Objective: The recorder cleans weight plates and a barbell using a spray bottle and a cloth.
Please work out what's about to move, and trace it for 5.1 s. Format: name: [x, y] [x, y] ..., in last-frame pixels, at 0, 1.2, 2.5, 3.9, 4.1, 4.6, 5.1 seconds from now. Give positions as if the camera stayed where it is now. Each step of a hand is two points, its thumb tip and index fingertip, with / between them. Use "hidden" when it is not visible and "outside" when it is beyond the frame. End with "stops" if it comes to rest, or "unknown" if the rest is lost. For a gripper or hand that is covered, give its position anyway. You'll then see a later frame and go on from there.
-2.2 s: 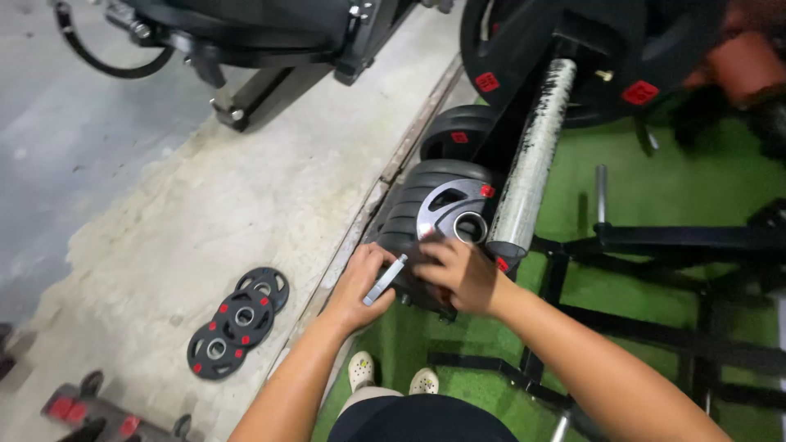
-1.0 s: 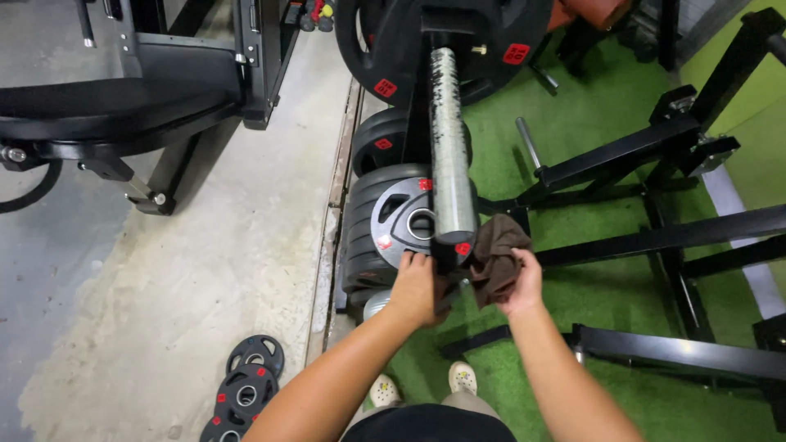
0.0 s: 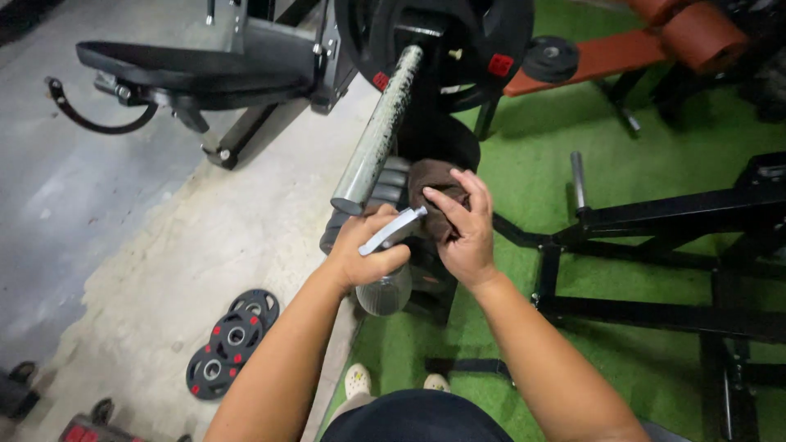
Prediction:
clear spray bottle with grey trigger: [386, 270] [426, 243] [416, 255] [380, 246] [380, 247] [412, 245] [412, 252]
brown cloth: [435, 194] [474, 183] [469, 176] [472, 192] [467, 218] [476, 166] [483, 221]
small black weight plate with red labels: [405, 228] [476, 220] [466, 234] [431, 186] [429, 189] [455, 181] [455, 192]
left hand: [405, 252]/[408, 232] [455, 216]/[454, 199] [450, 232]/[452, 222] [394, 226]/[394, 203] [395, 226]/[393, 207] [430, 228]/[436, 209] [428, 231]/[427, 215]
right hand: [440, 215]/[430, 190] [474, 203]/[475, 170] [463, 226]/[469, 170] [460, 200]/[470, 170] [453, 206]/[455, 179] [486, 193]/[477, 157] [481, 214]/[485, 180]

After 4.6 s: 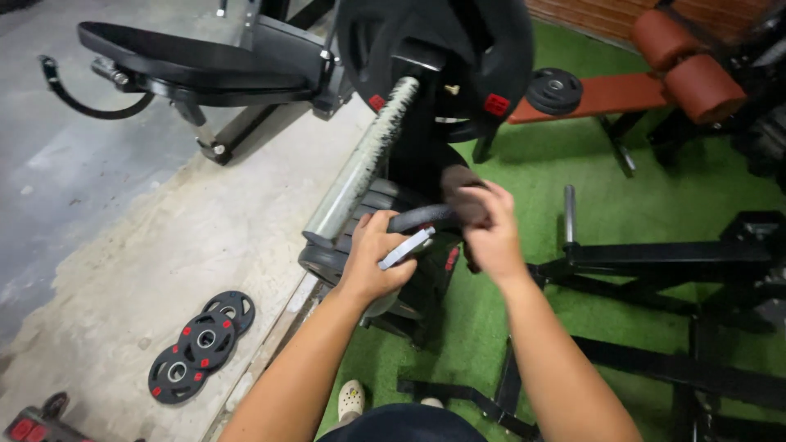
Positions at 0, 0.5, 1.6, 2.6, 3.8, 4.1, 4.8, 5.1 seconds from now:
clear spray bottle with grey trigger: [391, 277] [390, 284] [393, 285] [390, 278] [389, 266] [386, 265] [399, 262] [376, 285]
brown cloth: [464, 199] [471, 251] [486, 213] [475, 205] [431, 185] [441, 184] [457, 179] [479, 178]
small black weight plate with red labels: [425, 233] [427, 236] [438, 239] [449, 223] [420, 216] [429, 214] [437, 218] [454, 219]
left hand: [411, 261]/[418, 242] [408, 263]/[409, 247] [412, 270]/[415, 251] [405, 264]/[416, 243] [411, 245]/[408, 229] [408, 254]/[404, 231] [418, 259]/[416, 212] [388, 265]/[405, 242]
right hand: [473, 227]/[466, 191] [469, 244]/[476, 210] [479, 243]/[492, 202] [477, 226]/[487, 205] [439, 218]/[421, 205] [463, 209]/[449, 189] [456, 214]/[452, 179] [480, 205]/[482, 184]

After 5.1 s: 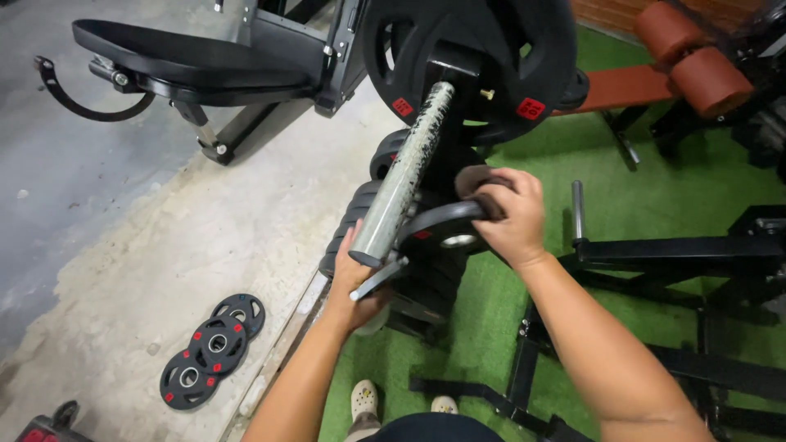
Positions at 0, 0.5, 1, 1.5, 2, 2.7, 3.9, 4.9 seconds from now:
clear spray bottle with grey trigger: [372, 302] [364, 299] [369, 296] [374, 295] [373, 288] [388, 295] [341, 245] [340, 219]
brown cloth: [476, 188] [474, 238] [464, 252] [456, 278] [422, 213] [470, 268] [486, 247] [489, 213]
small black weight plate with red labels: [452, 231] [423, 237] [421, 245] [424, 246] [399, 245] [442, 264] [419, 215] [450, 173]
left hand: [383, 280]/[401, 257] [377, 270]/[384, 249] [388, 275]/[387, 245] [392, 270]/[391, 236] [392, 265]/[390, 232] [404, 297]/[407, 268] [348, 215]/[360, 191] [391, 229]/[382, 222]
right hand: [477, 216]/[480, 195] [464, 231]/[473, 215] [460, 248]/[464, 221] [484, 252]/[479, 241] [416, 250]/[408, 220] [488, 248]/[473, 238] [495, 218]/[504, 196] [476, 236]/[458, 214]

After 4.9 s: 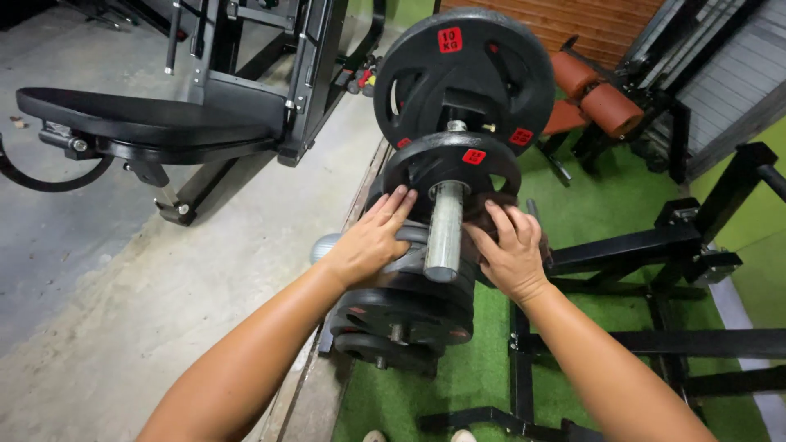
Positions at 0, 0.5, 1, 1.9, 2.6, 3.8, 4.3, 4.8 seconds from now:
clear spray bottle with grey trigger: [350, 249] [400, 222] [376, 214] [370, 210] [408, 197] [368, 201] [372, 231] [375, 304]
brown cloth: [494, 221] [492, 196] [433, 127] [522, 137] [491, 165] [453, 133] [427, 163] [429, 186]
small black weight plate with red labels: [450, 190] [454, 155] [441, 190] [459, 157] [457, 143] [471, 119] stops
left hand: [400, 251]/[393, 245] [403, 234]/[423, 204] [406, 195]/[418, 174] [399, 197]/[405, 173] [403, 214]/[412, 193] [384, 209]/[386, 178] [387, 231]/[388, 204] [392, 288]/[385, 263]
right hand: [483, 246]/[466, 226] [504, 227]/[499, 192] [451, 135]/[426, 119] [549, 162]/[540, 131] [493, 191]/[469, 167] [463, 150]/[444, 139] [448, 172]/[420, 164] [453, 196]/[427, 197]

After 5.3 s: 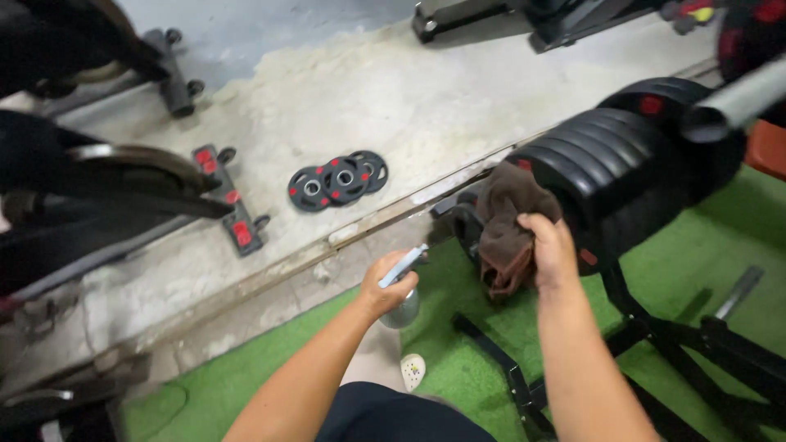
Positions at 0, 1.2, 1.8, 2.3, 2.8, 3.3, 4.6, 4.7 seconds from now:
clear spray bottle with grey trigger: [399, 292] [317, 192] [352, 185] [354, 184] [321, 181] [322, 193] [319, 204] [319, 204]
brown cloth: [511, 226] [370, 198] [376, 186] [366, 161] [348, 178] [327, 156] [375, 197] [378, 212]
small black weight plate with red labels: [345, 178] [345, 178] [345, 178] [346, 173] [348, 171] [351, 167] [364, 195] [366, 205]
left hand: [412, 276]/[421, 259] [325, 185]/[331, 177] [359, 175]/[353, 172] [358, 176]/[353, 175] [327, 178]/[317, 166] [327, 198]/[315, 182] [342, 178]/[343, 168] [341, 184]/[343, 169]
right hand: [525, 218]/[523, 190] [376, 188]/[374, 195] [373, 184]/[379, 179] [369, 171]/[370, 156] [352, 189]/[347, 173] [334, 167]/[325, 154] [381, 192]/[375, 193] [386, 209]/[379, 210]

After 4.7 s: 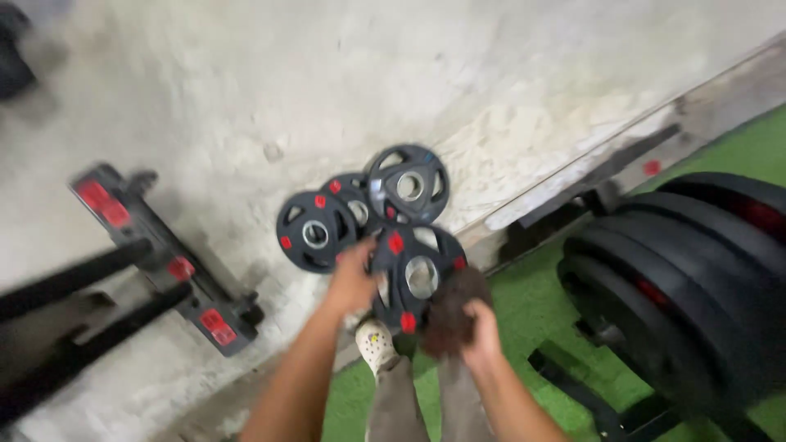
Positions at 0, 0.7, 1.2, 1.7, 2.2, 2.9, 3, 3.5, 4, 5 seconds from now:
brown cloth: [452, 309] outside outside outside outside outside outside outside outside outside
small black weight plate with red labels: [420, 277] outside outside outside outside outside outside outside outside outside
left hand: [378, 278]/[375, 241] outside/[487, 389] outside outside outside outside outside outside outside outside
right hand: [467, 306]/[452, 300] outside outside outside outside outside outside outside outside outside

